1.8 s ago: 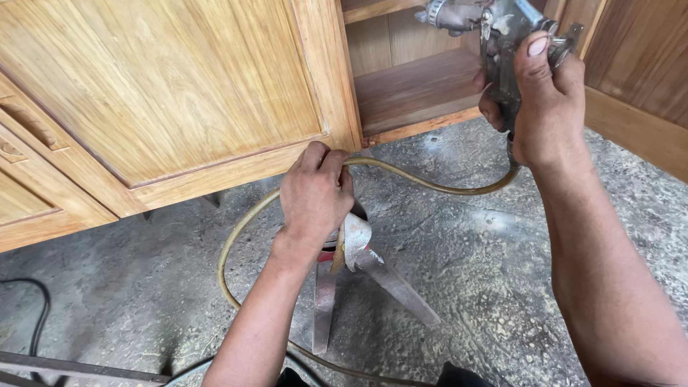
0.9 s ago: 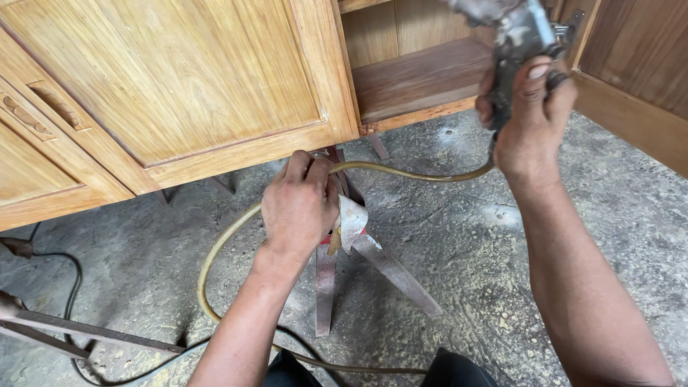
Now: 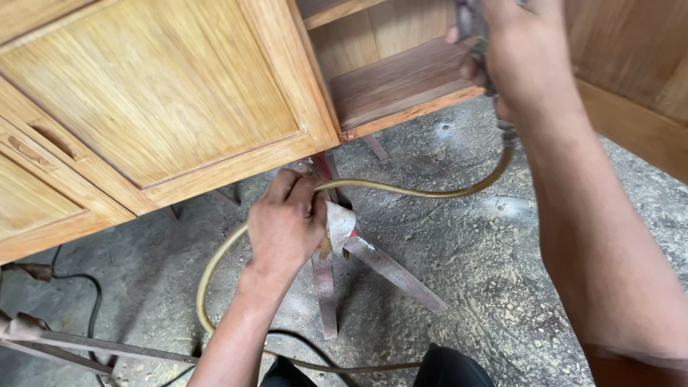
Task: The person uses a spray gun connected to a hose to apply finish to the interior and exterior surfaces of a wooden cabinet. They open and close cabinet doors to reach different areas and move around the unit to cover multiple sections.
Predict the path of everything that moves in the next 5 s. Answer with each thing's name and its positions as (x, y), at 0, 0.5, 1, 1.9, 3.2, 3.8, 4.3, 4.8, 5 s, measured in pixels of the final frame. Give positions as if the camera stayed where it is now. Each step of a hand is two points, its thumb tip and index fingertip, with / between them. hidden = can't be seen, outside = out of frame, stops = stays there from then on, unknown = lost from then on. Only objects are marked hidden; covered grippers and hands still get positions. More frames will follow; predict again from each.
metal spray gun with cup: (471, 22) (431, 11) (438, 15) (480, 46) (413, 155) (341, 158) (396, 149) (425, 42) (422, 44)
yellow air hose: (249, 226) (241, 187) (251, 185) (281, 203) (299, 278) (244, 279) (293, 277) (326, 246) (331, 244)
wooden panelled cabinet door: (156, 81) (156, 81) (156, 81) (156, 81) (156, 81) (156, 81) (140, 110) (136, 127) (142, 129)
left hand: (319, 193)/(316, 186) (241, 194)/(235, 185) (255, 187)/(251, 179) (280, 200)/(278, 196) (229, 170)/(208, 157) (53, 143)/(36, 154) (58, 172)/(37, 171) (7, 223)/outside (19, 225)/outside
right hand: outside/(469, 6) outside outside (521, 8)/(461, 61) (423, 182)/(409, 194) (348, 182)/(348, 182) (400, 169)/(394, 181) (451, 52)/(420, 80) (446, 34)/(417, 74)

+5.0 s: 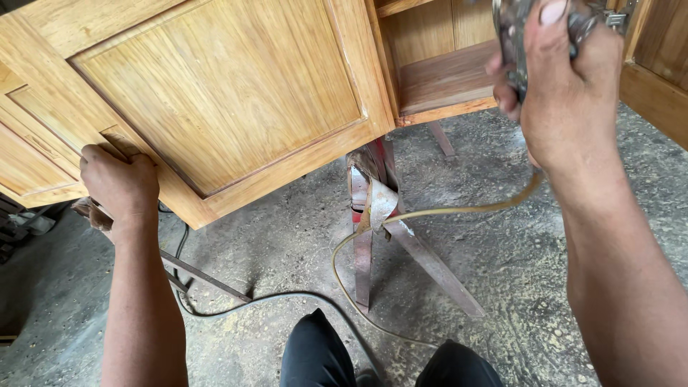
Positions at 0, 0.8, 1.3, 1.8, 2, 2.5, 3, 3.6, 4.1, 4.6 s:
metal spray gun with cup: (518, 27) (543, 130) outside outside outside (553, 95) outside outside outside outside
yellow air hose: (376, 226) (408, 262) (383, 223) (385, 235) (394, 238) (389, 243) (437, 264) (438, 254) (452, 243) (420, 235)
wooden panelled cabinet door: (228, 88) (228, 79) (234, 62) (234, 56) (280, 94) stops
left hand: (128, 159)/(108, 158) (134, 148)/(113, 144) (153, 128)/(131, 124) (174, 121)/(160, 119) (210, 117)/(198, 105) (398, 209)/(396, 179) (478, 284)/(478, 261) (482, 268)/(478, 258) (492, 258)/(493, 245) (447, 243)/(447, 232)
right hand: (550, 16)/(505, 61) (554, 154)/(540, 176) (671, 2)/(575, 20) outside/(613, 64) outside (577, 177)/(532, 139) outside outside outside outside

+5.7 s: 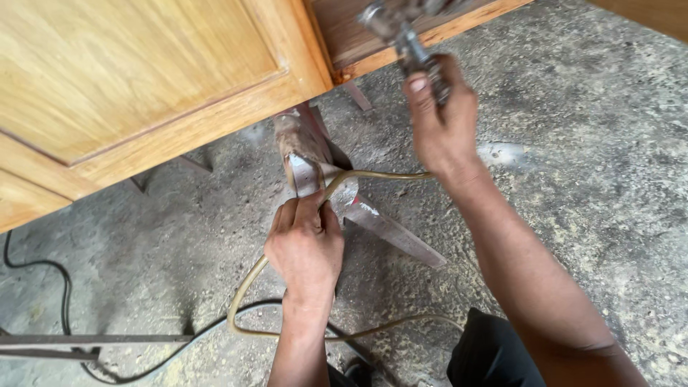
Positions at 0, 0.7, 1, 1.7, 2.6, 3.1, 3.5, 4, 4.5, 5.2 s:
metal spray gun with cup: (409, 41) (480, 75) (516, 94) (548, 46) (575, 29) (440, 3) (460, 32) (478, 0) outside outside
yellow air hose: (312, 204) (338, 211) (345, 213) (363, 211) (362, 208) (357, 214) (375, 220) (372, 216) (379, 216) (386, 218)
left hand: (324, 207)/(320, 199) (355, 207)/(350, 198) (361, 211)/(357, 200) (382, 206)/(375, 191) (383, 204)/(380, 193) (385, 209)/(381, 197) (407, 213)/(402, 210) (406, 208)/(402, 205) (416, 210)/(409, 205) (421, 213)/(414, 206)
right hand: (415, 84)/(418, 81) (490, 115)/(484, 109) (532, 146)/(506, 125) (543, 56)/(531, 48) (574, 41)/(554, 44) (439, 35)/(470, 30) (462, 59)/(496, 46) (477, 36)/(525, 29) (518, 12)/(559, 10) (519, 18)/(568, 29)

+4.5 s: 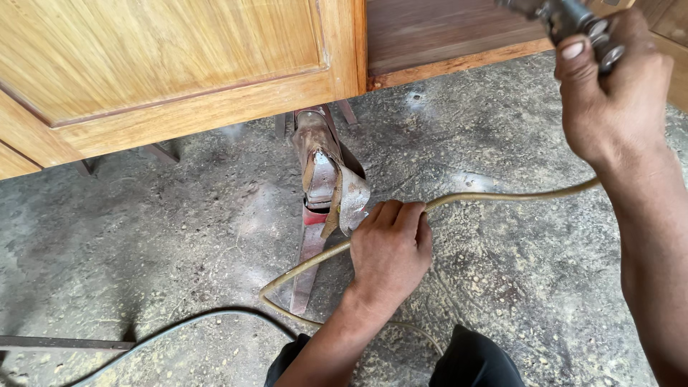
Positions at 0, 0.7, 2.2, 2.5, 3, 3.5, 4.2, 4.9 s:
metal spray gun with cup: (564, 16) (554, 30) outside outside hidden outside outside outside
yellow air hose: (392, 220) (398, 223) (362, 208) (301, 241) (498, 362) (505, 81) outside hidden
left hand: (425, 218)/(418, 212) (431, 222)/(425, 214) (391, 234)/(393, 212) (348, 287)/(356, 271) outside/(582, 372) (530, 134)/(507, 132) outside unknown
right hand: (562, 50)/(583, 57) (555, 56)/(587, 74) (669, 23)/outside outside unknown

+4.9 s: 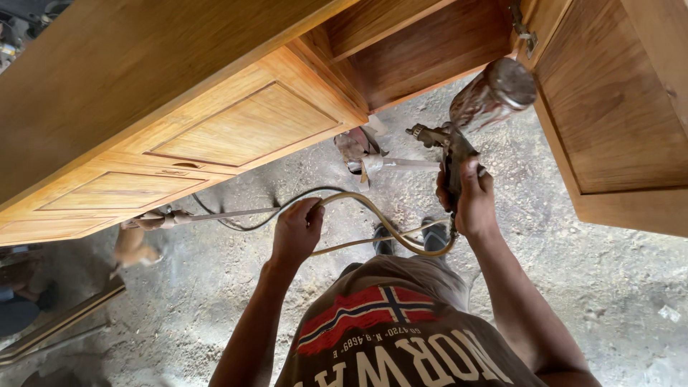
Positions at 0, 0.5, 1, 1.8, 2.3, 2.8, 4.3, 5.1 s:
metal spray gun with cup: (457, 138) (469, 133) (465, 121) (454, 131) (432, 88) (402, 76) (404, 130) (400, 103)
yellow air hose: (317, 204) (327, 211) (333, 219) (337, 211) (312, 191) (307, 191) (338, 202) (332, 200)
left hand: (321, 208)/(319, 202) (335, 214)/(334, 206) (343, 222)/(342, 213) (346, 216)/(346, 210) (320, 192)/(317, 186) (317, 192)/(313, 185) (347, 207)/(344, 206) (341, 202)/(338, 198)
right hand: (474, 159)/(445, 175) (494, 145)/(459, 152) (487, 123)/(459, 149) (461, 142)/(444, 162) (442, 97)/(425, 119) (404, 88)/(395, 103) (405, 155)/(419, 152) (396, 120)/(411, 123)

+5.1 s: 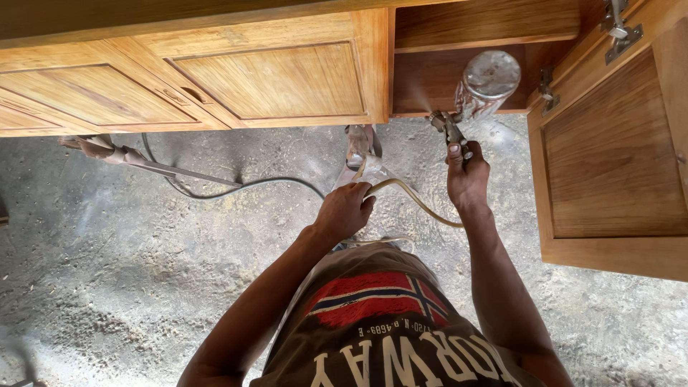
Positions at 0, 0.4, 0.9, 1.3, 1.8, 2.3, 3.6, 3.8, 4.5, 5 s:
metal spray gun with cup: (456, 127) (513, 111) (459, 104) (501, 103) (449, 137) (490, 159) (446, 181) (439, 182) (556, 46) (649, 290)
yellow air hose: (360, 196) (368, 198) (356, 191) (356, 197) (355, 197) (356, 196) (330, 177) (333, 182) (303, 111) (330, 153)
left hand: (373, 200)/(368, 195) (381, 204)/(376, 196) (368, 196)/(362, 190) (371, 202)/(366, 193) (369, 201)/(364, 194) (370, 202)/(366, 192) (337, 183)/(340, 181) (339, 187)/(344, 185) (324, 137)/(332, 140) (344, 173)/(351, 176)
right hand: (450, 141)/(455, 148) (498, 122)/(508, 134) (453, 118)/(458, 124) (492, 116)/(498, 122) (446, 156)/(450, 148) (485, 189)/(479, 178) (421, 193)/(447, 210) (420, 193)/(441, 211) outside/(573, 37) outside/(640, 278)

